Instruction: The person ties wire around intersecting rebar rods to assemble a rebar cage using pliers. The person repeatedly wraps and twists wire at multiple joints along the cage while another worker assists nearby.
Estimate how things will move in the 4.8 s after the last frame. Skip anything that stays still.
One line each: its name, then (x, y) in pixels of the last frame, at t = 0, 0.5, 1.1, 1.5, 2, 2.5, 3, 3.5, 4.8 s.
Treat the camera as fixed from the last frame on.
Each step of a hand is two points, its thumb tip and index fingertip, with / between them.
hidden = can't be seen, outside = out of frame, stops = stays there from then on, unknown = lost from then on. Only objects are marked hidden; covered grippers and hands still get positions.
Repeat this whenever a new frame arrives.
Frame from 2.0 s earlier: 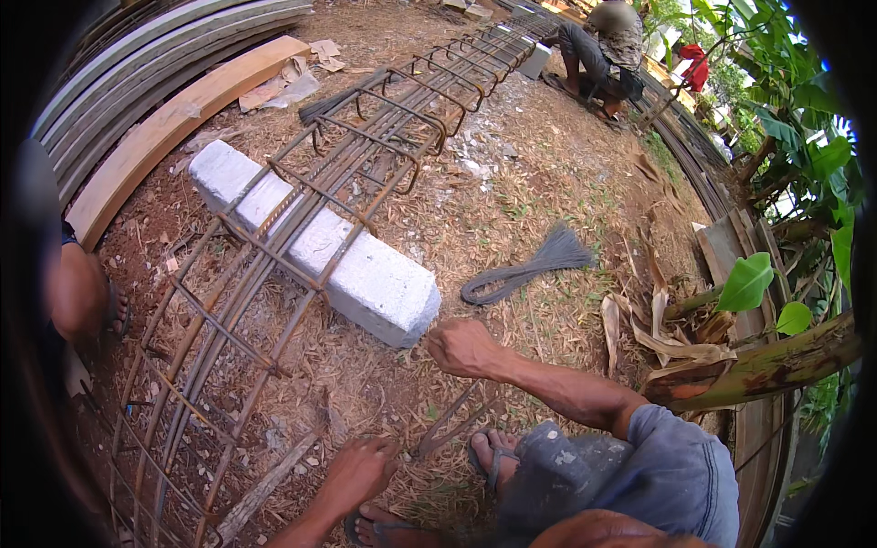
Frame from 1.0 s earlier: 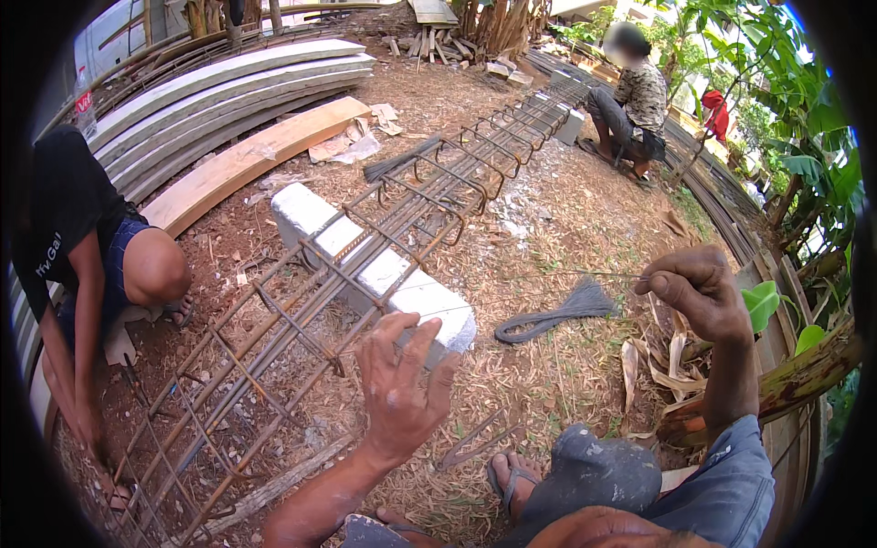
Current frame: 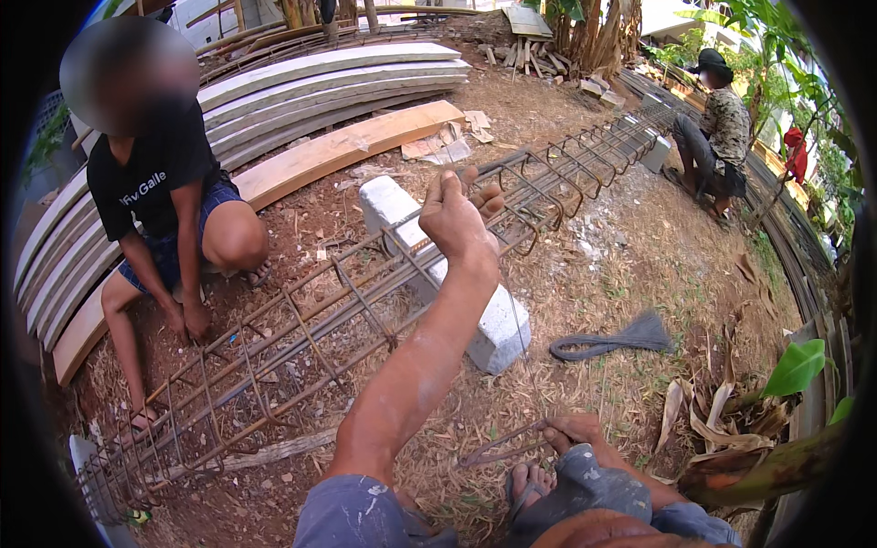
thin strand of tie wire: (515, 322) (505, 276) (519, 299) (517, 283) (477, 308) (500, 308) (559, 289) (635, 294) (611, 350)
left hand: (445, 174)/(451, 167) (400, 201)/(409, 196) (388, 201)/(395, 195) (386, 203)/(361, 189) (349, 211)/(356, 207) (360, 239)/(372, 235) (443, 295)/(459, 292) (552, 377)/(553, 345) (602, 309)/(598, 337)
right hand: (545, 434)/(542, 428) (604, 345)/(597, 352) (627, 383)/(615, 391) (676, 365)/(665, 379) (596, 391)/(602, 397) (627, 374)/(618, 371) (694, 259)/(693, 252) (718, 216)/(713, 206) (629, 397)/(620, 387)

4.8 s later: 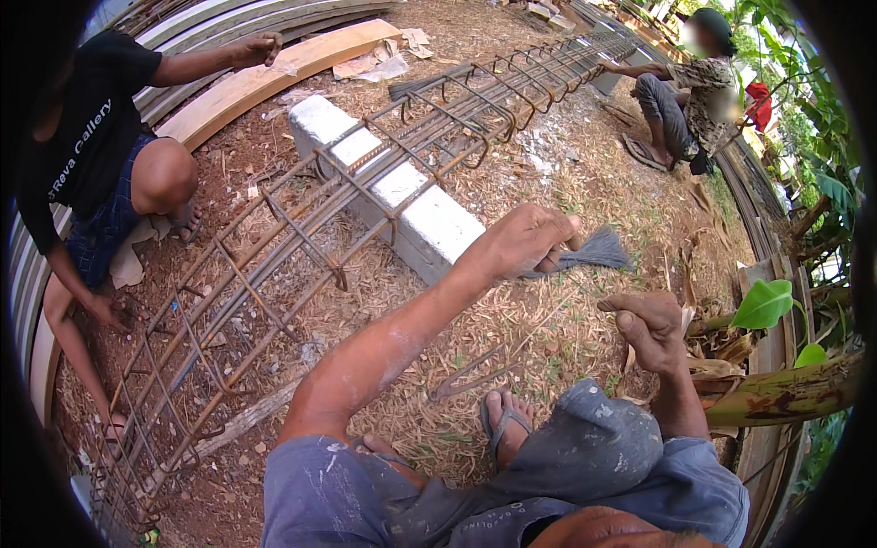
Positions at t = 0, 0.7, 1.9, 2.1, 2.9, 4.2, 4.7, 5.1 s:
thin strand of tie wire: (589, 267) (554, 309) (426, 394) (412, 360) (412, 362) (495, 301) (471, 389) (386, 435)
left hand: (577, 221)/(570, 252) (486, 295)/(500, 309) (308, 418)/(313, 423) (298, 422)/(306, 430) (295, 420)/(302, 429) (409, 392)/(382, 357) (426, 403)/(399, 375) (327, 504)/(349, 485)
right hand: (613, 319)/(602, 308) (616, 325)/(622, 326) (577, 361)/(578, 358) (570, 275)/(568, 291) (574, 276)/(575, 279) (686, 234)/(687, 230) (552, 340)/(557, 332) (426, 379)/(424, 377)

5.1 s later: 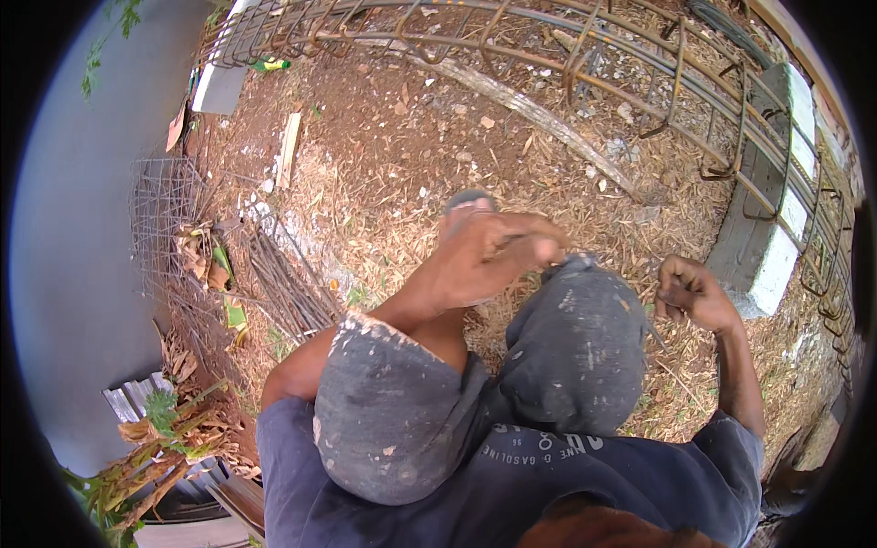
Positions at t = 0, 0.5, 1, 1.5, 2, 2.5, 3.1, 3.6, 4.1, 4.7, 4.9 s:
thin strand of tie wire: (617, 271) (560, 174) (607, 259) (594, 173) (601, 96) (600, 102) (586, 85) (585, 95) stops
left hand: (545, 234)/(559, 248) (547, 126)/(539, 102) (590, 104)/(587, 79) (594, 109)/(608, 79) (589, 101)/(607, 75) (584, 103)/(601, 87) (575, 79)/(599, 87) (580, 82)/(575, 95) (574, 79)/(570, 90) (578, 73)/(572, 78) (580, 72)/(576, 69)
right hand: (660, 292)/(664, 291) (575, 199)/(566, 188) (596, 283)/(597, 276) (586, 205)/(597, 193) (598, 101)/(604, 87) (603, 103)/(596, 99) (571, 87)/(580, 95) (571, 93)/(582, 110) (583, 109)/(592, 98) (586, 105)/(587, 97) (585, 108)/(583, 110)

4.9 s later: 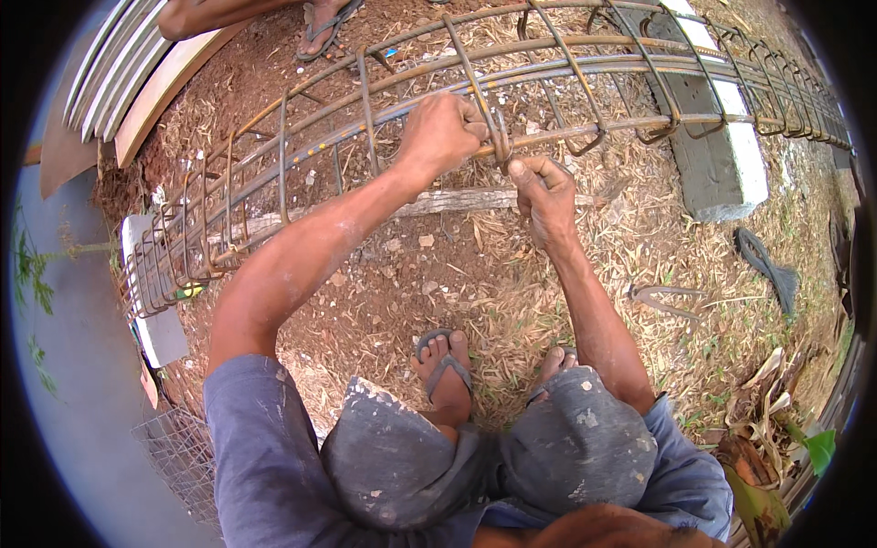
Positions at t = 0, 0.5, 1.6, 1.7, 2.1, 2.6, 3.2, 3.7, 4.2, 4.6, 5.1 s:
rusty long-handled pliers: (663, 297) (663, 297) (663, 297) (663, 297) (663, 297) (651, 296) (672, 277) (561, 133) (571, 147) (585, 234) (617, 209)
thin strand of tie wire: (503, 155) (508, 151) (499, 146) (505, 145) (508, 195) (493, 154) (513, 146) (528, 140) (528, 152) stops
left hand: (482, 135)/(474, 133) (493, 158)/(492, 150) (506, 155)/(501, 157) (508, 151)/(504, 154) (500, 155)/(496, 147) (499, 165)/(475, 144) (519, 171)/(495, 142) (536, 163)/(511, 147) (538, 159)/(512, 151) (525, 160)/(513, 141) (599, 196)/(594, 187)
right hand: (509, 167)/(507, 168) (512, 149)/(523, 163) (500, 142)/(502, 139) (519, 118)/(522, 116) (532, 209)/(507, 216) (657, 311)/(658, 277) (661, 301)/(658, 278) (650, 141)/(573, 113) (627, 153)/(632, 145) (585, 202)/(578, 250) (619, 254)/(643, 218)

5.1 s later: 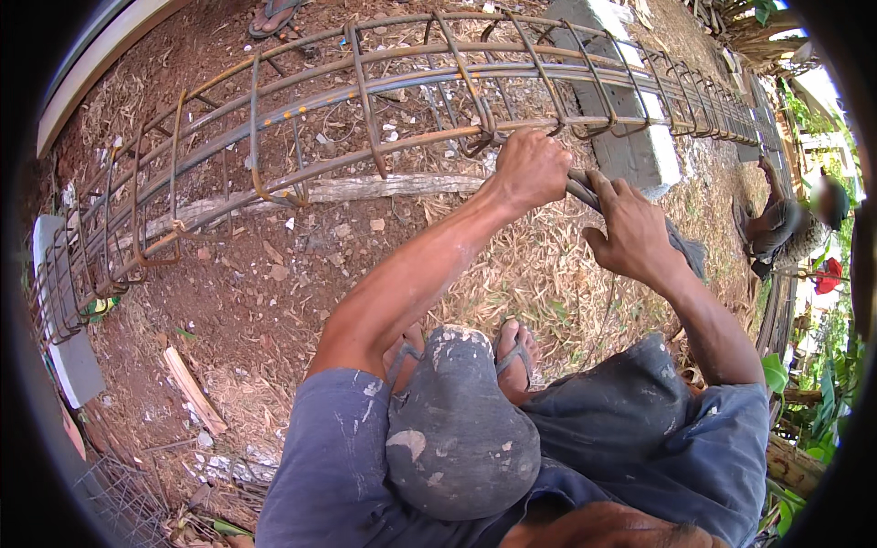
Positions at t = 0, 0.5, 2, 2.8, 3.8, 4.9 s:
rusty long-handled pliers: (575, 188) (568, 180) (561, 224) (563, 216) (514, 198) (547, 196)
thin strand of tie wire: (497, 140) (497, 143) (634, 307) (500, 147) (474, 146) (496, 143)
left hand: (555, 179)/(550, 171) (529, 180)/(535, 158) (547, 221)/(569, 192) (532, 202)/(531, 200) (468, 147)/(488, 109) (546, 204)/(552, 198)
right hand: (581, 223)/(596, 195) (586, 203)/(596, 196) (560, 234)/(536, 239) (590, 291)/(625, 232) (495, 242)/(500, 238) (524, 258)/(554, 245)

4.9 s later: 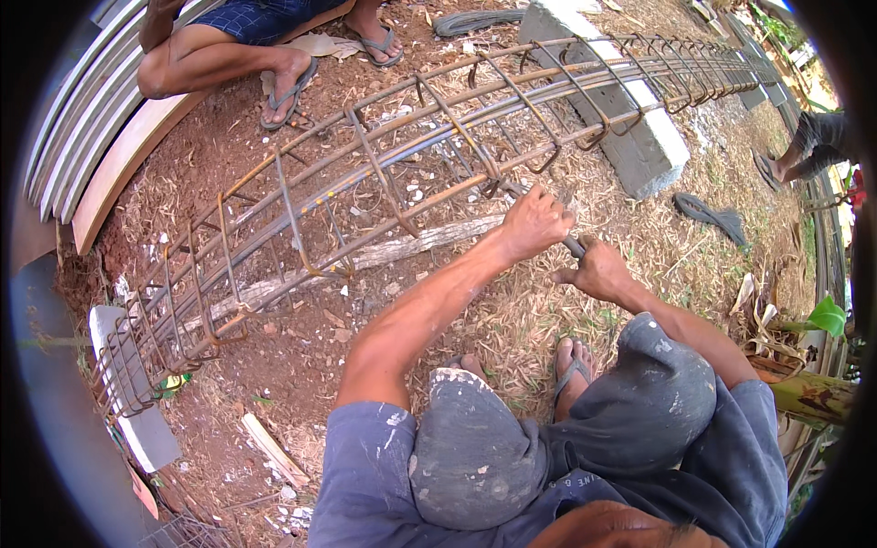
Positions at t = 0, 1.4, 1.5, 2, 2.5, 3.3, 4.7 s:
rusty long-handled pliers: (548, 221) (537, 205) (532, 217) (522, 301) (506, 303) stops
thin strand of tie wire: (499, 182) (487, 181) (490, 184) (517, 287) (479, 248) (424, 230) (399, 223)
left hand: (559, 224)/(563, 217) (553, 229)/(552, 223) (551, 248)/(551, 238) (496, 297)/(511, 289) (421, 209)/(395, 185) (410, 232)/(396, 224) (396, 240)/(385, 207)
right hand: (552, 280)/(579, 259) (591, 247)/(589, 243) (574, 276)/(579, 281) (577, 272)/(567, 286) (549, 273)/(539, 270) (436, 228)/(429, 212) (396, 226)/(385, 215)

